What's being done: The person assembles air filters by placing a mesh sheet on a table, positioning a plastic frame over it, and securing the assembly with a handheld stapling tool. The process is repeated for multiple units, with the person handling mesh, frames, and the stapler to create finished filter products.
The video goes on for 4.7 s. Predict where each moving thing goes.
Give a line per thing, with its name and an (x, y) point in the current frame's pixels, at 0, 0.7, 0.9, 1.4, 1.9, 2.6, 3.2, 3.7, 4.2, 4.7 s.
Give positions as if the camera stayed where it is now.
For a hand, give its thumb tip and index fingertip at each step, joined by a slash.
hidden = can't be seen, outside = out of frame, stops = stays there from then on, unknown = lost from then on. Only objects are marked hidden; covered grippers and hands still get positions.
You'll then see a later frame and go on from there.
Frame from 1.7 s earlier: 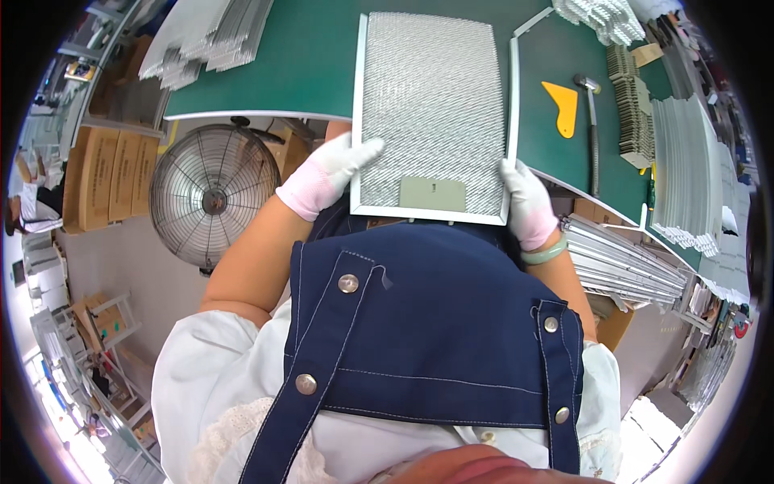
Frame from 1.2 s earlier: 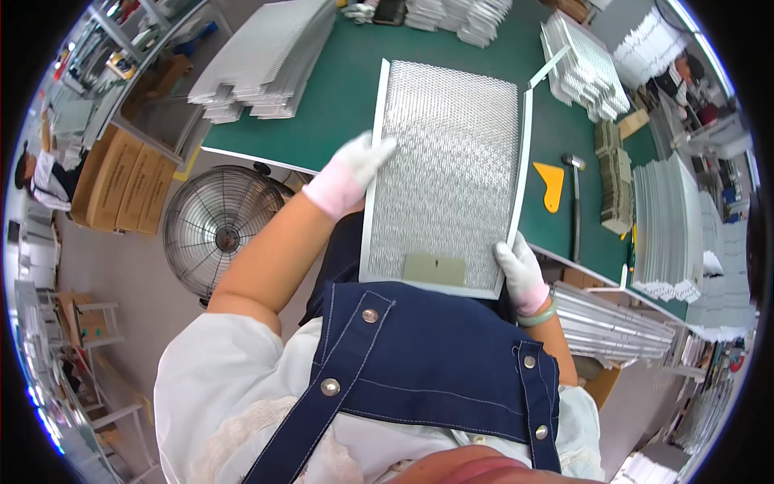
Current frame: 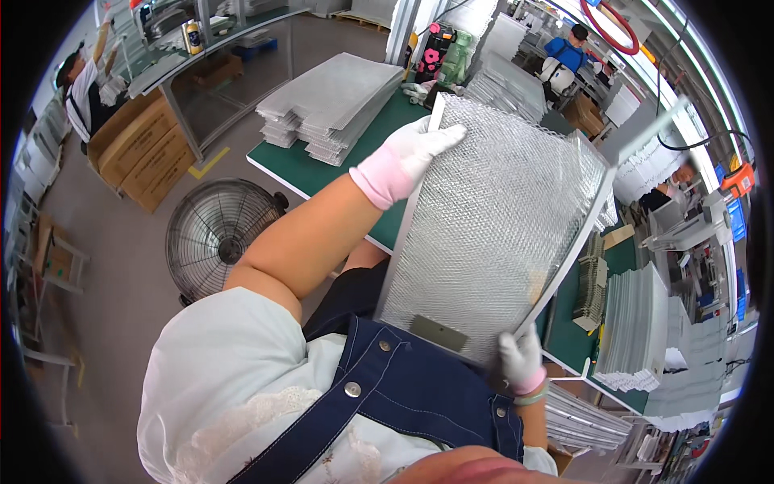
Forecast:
framed metal mesh filter: (490, 230) (478, 326) (475, 328) (460, 319) (457, 321) (451, 318) (456, 294) (532, 209) (466, 340) (540, 251)
left hand: (454, 126)/(464, 122) (511, 305)/(513, 284) (517, 306)/(512, 293) (486, 272)/(480, 261) (483, 275)/(471, 261) (460, 268)/(458, 252) (447, 239)/(439, 232) (491, 201)/(491, 196) (441, 304)/(450, 292) (529, 221)/(532, 199)
right hand: (501, 336)/(508, 307) (547, 331)/(542, 323) (533, 303)/(537, 305) (514, 295)/(527, 301) (491, 278)/(503, 281) (490, 279)/(499, 284) (510, 279)/(509, 287) (548, 262)/(560, 249) (497, 306)/(492, 291) (492, 299)/(499, 286)

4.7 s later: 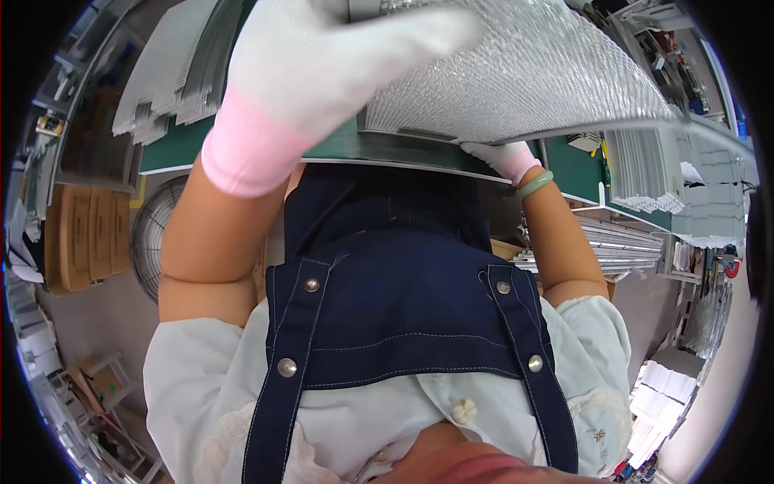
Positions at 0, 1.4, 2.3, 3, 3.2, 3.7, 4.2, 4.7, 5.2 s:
framed metal mesh filter: (496, 79) (475, 34) (463, 20) (463, 21) (474, 30) (475, 27) (471, 28) (471, 20) (446, 11)
left hand: (446, 44)/(438, 12) outside outside unknown
right hand: (464, 150)/(466, 132) (583, 8)/outside outside outside outside outside outside outside outside

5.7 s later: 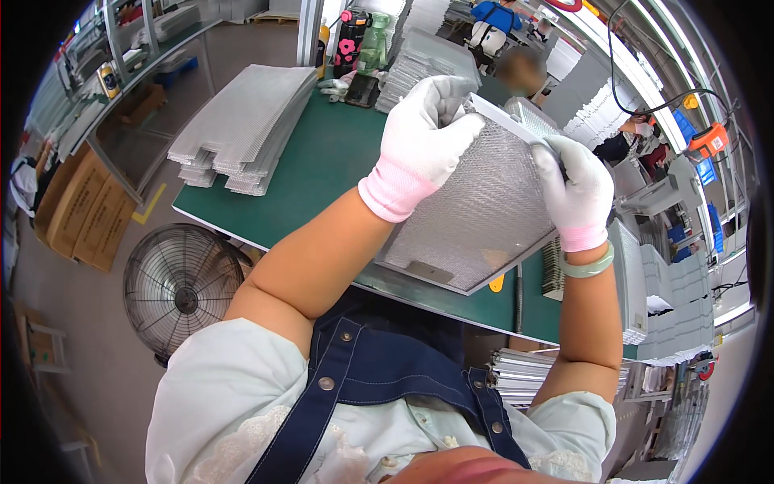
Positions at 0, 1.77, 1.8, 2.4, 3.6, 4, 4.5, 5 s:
framed metal mesh filter: (469, 203) (470, 198) (478, 200) (489, 203) (487, 202) (493, 199) stops
small black-handled hammer: (520, 286) (520, 286) (520, 286) (554, 266) (557, 254) (549, 281) stops
orange power screwdriver with gray screw feeder: (677, 179) (677, 179) (677, 179) (677, 179) (677, 179) (680, 212) (648, 229) (651, 238)
left hand: (479, 124)/(467, 81) (518, 276)/(524, 240) (513, 280)/(516, 242) (519, 272)/(523, 247) (521, 270)/(521, 250) (517, 266)/(523, 247) (533, 263)/(530, 240) (540, 267)/(549, 247)
right hand: (536, 149)/(545, 145) (488, 280)/(492, 270) (479, 285)/(482, 274) (540, 273)/(543, 265) (544, 266)/(552, 247) (656, 175)/(652, 164) (652, 169)/(647, 156) (685, 202)/(680, 181)

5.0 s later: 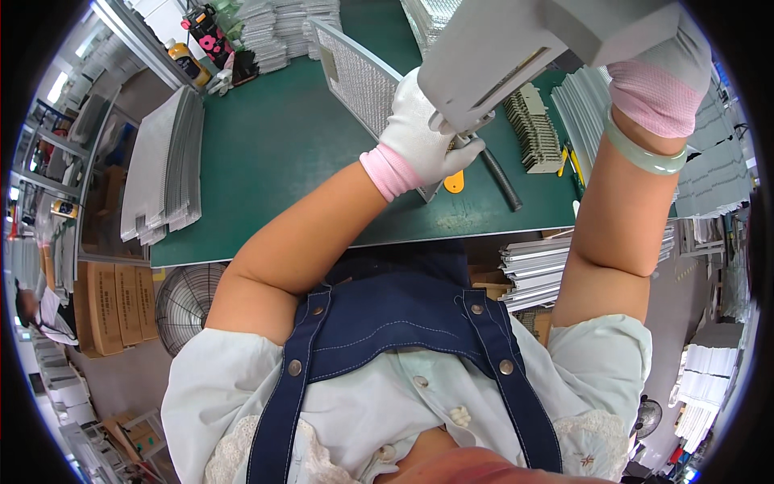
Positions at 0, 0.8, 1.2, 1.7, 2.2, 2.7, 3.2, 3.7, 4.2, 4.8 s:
framed metal mesh filter: (377, 103) (380, 103) (379, 101) (380, 102) (346, 200) (407, 186) (444, 263) (460, 267) (458, 271) (466, 251)
orange power screwdriver with gray screw feeder: (544, 30) (497, 44) (485, 43) (477, 50) (672, 60) (644, 91) (486, 164) (580, 77) (567, 104) (611, 130)
left hand: (478, 151)/(481, 120) (482, 145)/(471, 112) (479, 149)/(464, 120) (478, 159)/(478, 118) (351, 143)/(338, 128) (357, 122)/(340, 92) (401, 271)/(411, 257) (417, 280)/(418, 269) (413, 288)/(415, 278) (424, 252)/(422, 240)

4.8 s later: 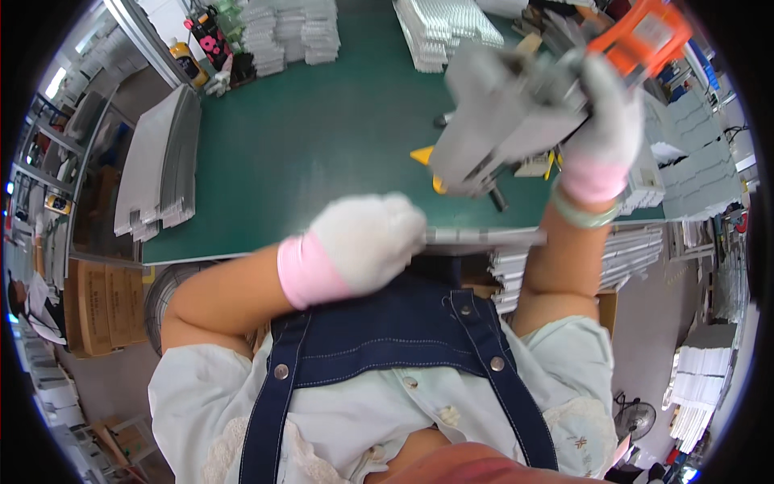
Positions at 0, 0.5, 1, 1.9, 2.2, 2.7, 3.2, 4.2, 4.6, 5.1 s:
framed metal mesh filter: (450, 242) (440, 222) (442, 224) (436, 225) (434, 226) (418, 234) (285, 89) (313, 136) (318, 171) (328, 171)
small black-handled hammer: (490, 188) (490, 188) (490, 188) (490, 188) (490, 188) (490, 188) (490, 188) (440, 72) (438, 121) (392, 103)
orange power screwdriver with gray screw feeder: (556, 94) (539, 76) (536, 75) (476, 85) (472, 64) outside (549, 2) outside stops
left hand: (410, 243)/(408, 231) (425, 201)/(424, 181) (426, 206)/(420, 182) (425, 195)/(427, 178) (438, 200)/(439, 172) (363, 235)/(372, 214) (219, 195)/(203, 189) (251, 190)/(244, 182) (353, 248)/(360, 222) (321, 259)/(319, 221)
right hand: (568, 70)/(574, 43) (638, 30)/(633, 4) (659, 30)/outside outside outside unknown

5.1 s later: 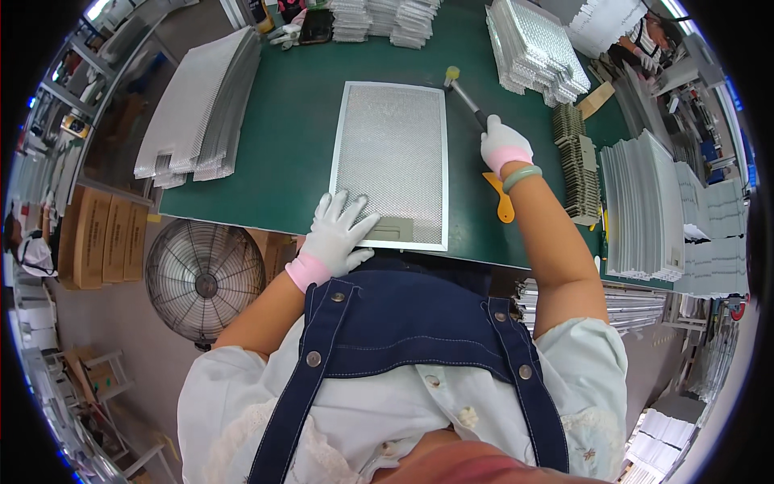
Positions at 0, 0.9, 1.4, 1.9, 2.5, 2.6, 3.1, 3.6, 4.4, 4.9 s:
framed metal mesh filter: (392, 162) (401, 126) (455, 129) (683, 207) (666, 204) stops
small black-handled hammer: (479, 115) (502, 184) (510, 181) stops
notched metal mesh sheet: (187, 99) (187, 99) (187, 99) (187, 99) (187, 99) (187, 99) (201, 95) (151, 65) (410, 146) (416, 149)
left hand: (367, 254)/(376, 216) (381, 193)/(368, 155) (451, 184)/(460, 192) (447, 247)/(459, 211) (278, 123)/(270, 91) (208, 117)/(195, 91) (160, 152)/(150, 143) (149, 105)/(147, 90) (368, 200)/(375, 173) (365, 7)/(353, 5)
right hand: (486, 135)/(495, 132) (504, 213)/(515, 185) (517, 206)/(512, 185) (685, 262)/(690, 258) (660, 260)/(675, 265) (619, 256)/(638, 251) (472, 234)/(477, 217) (467, 230)/(472, 217) (459, 236)/(475, 203) (470, 136)/(479, 111)

